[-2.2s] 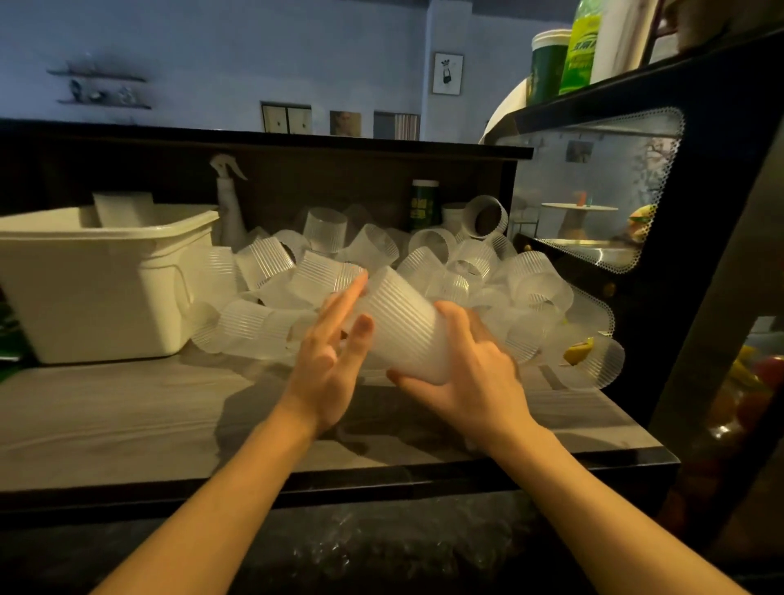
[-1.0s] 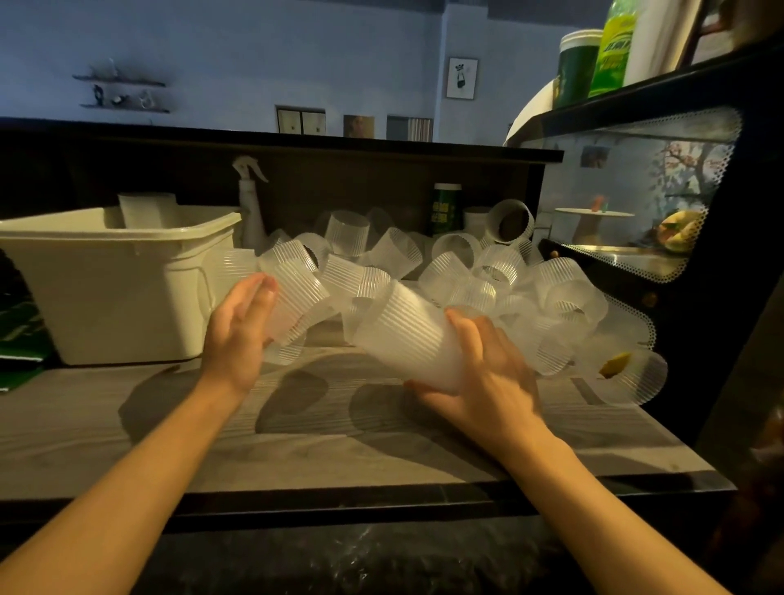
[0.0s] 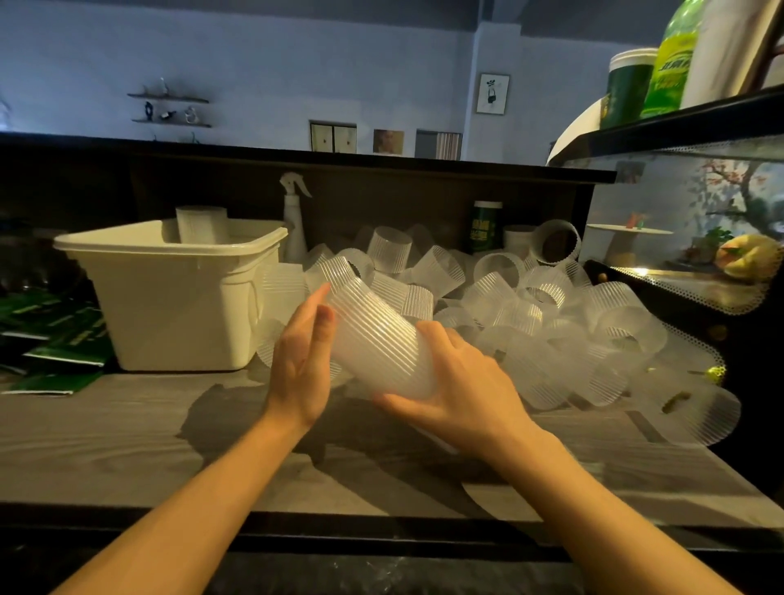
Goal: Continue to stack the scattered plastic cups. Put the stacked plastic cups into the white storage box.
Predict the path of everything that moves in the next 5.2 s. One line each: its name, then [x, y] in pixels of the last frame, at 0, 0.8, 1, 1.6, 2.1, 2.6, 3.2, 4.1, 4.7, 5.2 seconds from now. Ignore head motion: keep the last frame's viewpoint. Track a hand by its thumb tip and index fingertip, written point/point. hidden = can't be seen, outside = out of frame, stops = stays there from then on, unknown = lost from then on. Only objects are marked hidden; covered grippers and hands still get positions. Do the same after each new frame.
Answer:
stack of clear ribbed plastic cups: [380, 343] [422, 335] [426, 335] [398, 359] [365, 338] [395, 318] [390, 322] [360, 325] [308, 219] [227, 86]
left hand: [327, 307]/[332, 278] [350, 362]/[329, 312] [347, 338]/[305, 290] [330, 314]/[333, 306] [285, 281]/[307, 274] [314, 293]/[264, 253] [283, 308]/[280, 278] [295, 269]/[285, 245] [209, 179]/[259, 197] [162, 34]/[196, 47]
right hand: [373, 394]/[406, 322] [410, 386]/[453, 317] [415, 386]/[460, 317] [402, 408]/[418, 328] [365, 389]/[384, 305] [391, 372]/[415, 288] [391, 368]/[412, 289] [358, 371]/[375, 285] [302, 274]/[337, 209] [224, 119]/[246, 77]

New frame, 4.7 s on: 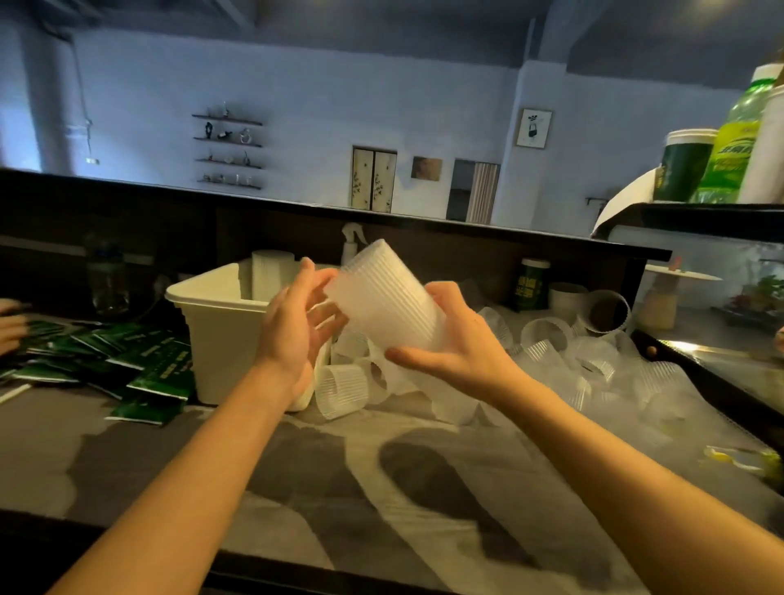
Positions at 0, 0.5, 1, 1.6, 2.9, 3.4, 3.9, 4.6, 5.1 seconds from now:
stack of clear ribbed plastic cups: [390, 302] [329, 180] [304, 263] [311, 293] hidden hidden hidden hidden hidden
clear ribbed plastic cup: [342, 390] [342, 390] [342, 390] [342, 390] [342, 390] [350, 383] [381, 384] [419, 397] hidden
clear ribbed plastic cup: hidden [434, 357] [434, 357] [434, 357] [434, 357] [434, 357] [428, 362] [456, 368] hidden
left hand: [312, 265]/[346, 275] [288, 147]/[307, 148] [296, 217]/[298, 245] [304, 272]/[302, 274] [371, 278]/[376, 285] [353, 399]/[349, 361] [401, 387]/[365, 353] [422, 395]/[409, 367] [499, 386]/[501, 367]
right hand: [385, 355]/[414, 293] [324, 209]/[342, 169] [300, 284]/[322, 240] [307, 296]/[318, 271] [375, 283]/[396, 268] [494, 355]/[510, 325] [415, 372]/[434, 315] [456, 370]/[472, 357] [478, 438]/[491, 390]

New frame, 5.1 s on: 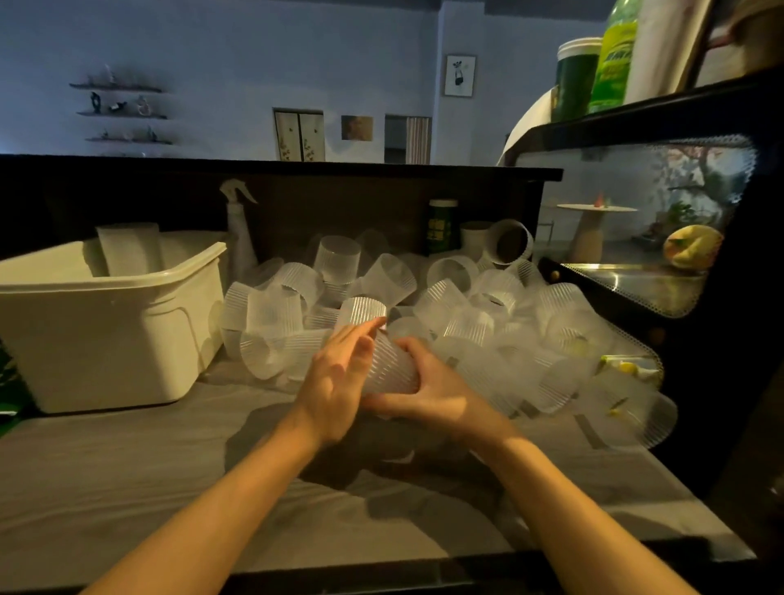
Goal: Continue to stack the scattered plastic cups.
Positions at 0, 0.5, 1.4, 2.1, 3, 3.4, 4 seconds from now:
stack of clear ribbed plastic cups: [387, 366] [504, 429] [572, 436] [626, 422] [641, 441] [604, 441] [579, 439]
clear ribbed plastic cup: hidden [465, 365] [519, 365] hidden hidden hidden hidden
clear ribbed plastic cup: hidden hidden hidden [487, 357] [463, 366] [492, 352] [571, 415]
left hand: [365, 335]/[385, 314] [431, 321]/[434, 348] [522, 366]/[506, 344] [554, 380]/[558, 368] [463, 355]/[429, 342] [479, 314]/[482, 324] [578, 394]/[583, 357]
right hand: [362, 397]/[380, 341] [487, 464]/[509, 384] [547, 469]/[585, 404] [598, 443]/[630, 389] [618, 468]/[652, 415] [578, 478]/[618, 400] [563, 483]/[606, 388]

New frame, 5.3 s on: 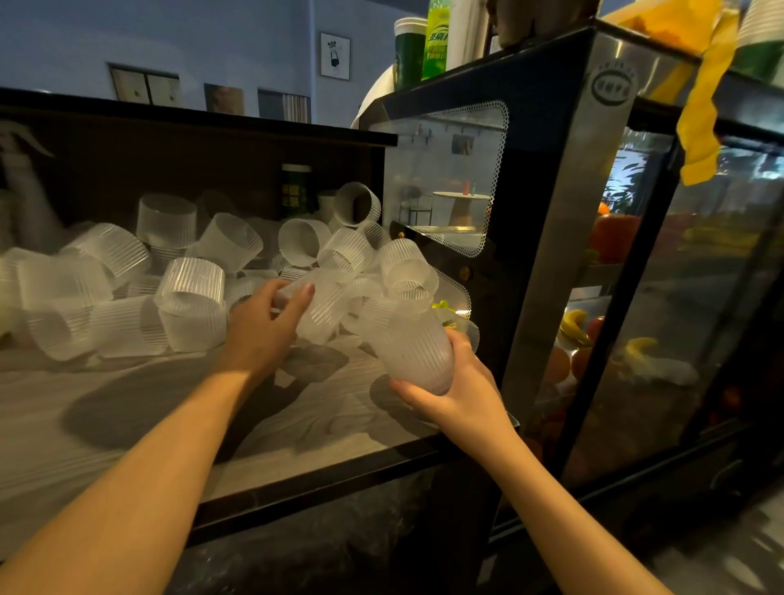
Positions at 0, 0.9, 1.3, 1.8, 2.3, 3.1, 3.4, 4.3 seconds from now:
stack of clear ribbed plastic cups: [414, 351] [381, 350] [387, 347] [396, 342] [395, 351] [447, 345] [464, 364] [425, 362]
clear ribbed plastic cup: [316, 305] [354, 320] hidden hidden hidden hidden hidden hidden
clear ribbed plastic cup: hidden hidden [293, 321] [312, 323] [363, 311] hidden hidden hidden
clear ribbed plastic cup: hidden hidden hidden hidden hidden [380, 321] [394, 319] [406, 298]
left hand: [314, 282]/[299, 284] [359, 302]/[369, 277] [366, 292]/[382, 281] [336, 309]/[299, 293] [362, 301]/[364, 281] [370, 301]/[364, 275] [393, 345]/[403, 277] [399, 287]/[410, 276]
right hand: [392, 385]/[433, 323] [365, 391]/[398, 318] [371, 383]/[406, 318] [373, 376]/[418, 319] [368, 381]/[409, 323] [412, 365]/[451, 318] [439, 366]/[468, 326] [397, 363]/[426, 319]

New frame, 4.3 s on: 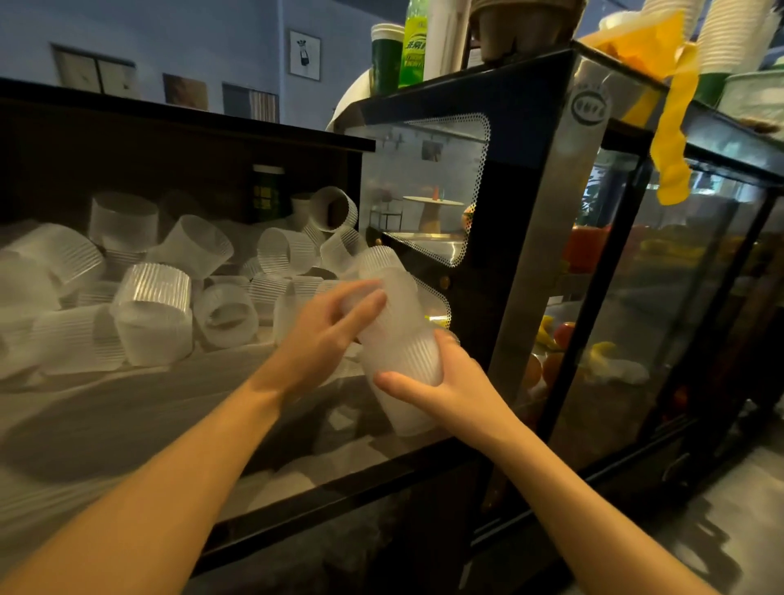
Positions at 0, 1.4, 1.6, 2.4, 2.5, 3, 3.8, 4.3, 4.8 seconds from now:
stack of clear ribbed plastic cups: [407, 374] [497, 389] [488, 383] [361, 352] [359, 354] [443, 334] [419, 345] [366, 333] [377, 331]
clear ribbed plastic cup: hidden [415, 346] [403, 339] [331, 332] hidden hidden hidden hidden hidden
clear ribbed plastic cup: hidden hidden hidden hidden hidden [326, 311] [324, 295] [342, 293] hidden
left hand: [381, 298]/[391, 285] [442, 335]/[407, 316] [422, 337]/[406, 333] [340, 312]/[343, 266] [352, 314]/[350, 272] [353, 330]/[339, 283] [339, 277]/[313, 258] [342, 282]/[331, 264] [348, 291]/[352, 273]
right hand: [379, 376]/[407, 329] [480, 385]/[499, 349] [467, 383]/[488, 346] [353, 392]/[373, 312] [350, 396]/[370, 312] [415, 343]/[457, 313] [391, 372]/[436, 320] [334, 356]/[379, 310] [356, 342]/[388, 313]

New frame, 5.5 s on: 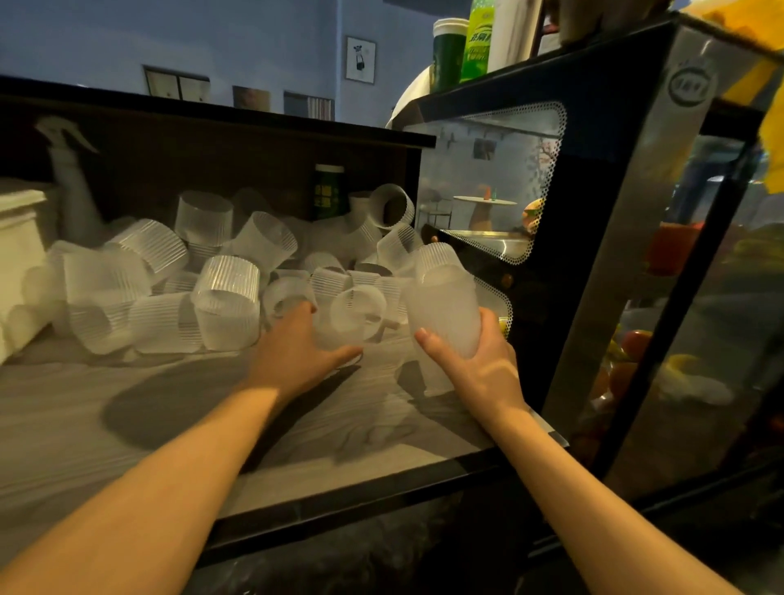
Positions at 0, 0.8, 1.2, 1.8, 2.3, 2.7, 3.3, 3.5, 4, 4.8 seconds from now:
stack of clear ribbed plastic cups: [443, 325] [398, 331] [364, 310] [384, 300] [383, 304] [371, 309] [310, 309] [282, 300] [294, 319] [322, 297]
clear ribbed plastic cup: [321, 331] [319, 284] hidden hidden hidden hidden hidden hidden hidden hidden
clear ribbed plastic cup: [263, 242] [263, 242] [263, 242] [263, 242] [278, 220] [274, 243] [268, 262] [238, 252] [260, 280] hidden
left hand: [364, 346]/[322, 306] [320, 288]/[308, 268] [342, 302]/[333, 272] [300, 224]/[252, 190] [299, 233]/[254, 194] [286, 252]/[249, 205] [266, 271]/[256, 240] [235, 255]/[226, 234] [252, 285]/[248, 240] [261, 282]/[201, 282]
right hand: [418, 334]/[460, 311] [387, 365]/[414, 303] [340, 349]/[371, 283] [360, 326]/[404, 282] [357, 336]/[401, 284] [348, 346]/[388, 287] [285, 349]/[319, 272] [255, 342]/[289, 267] [270, 356]/[300, 281] [301, 325]/[340, 278]

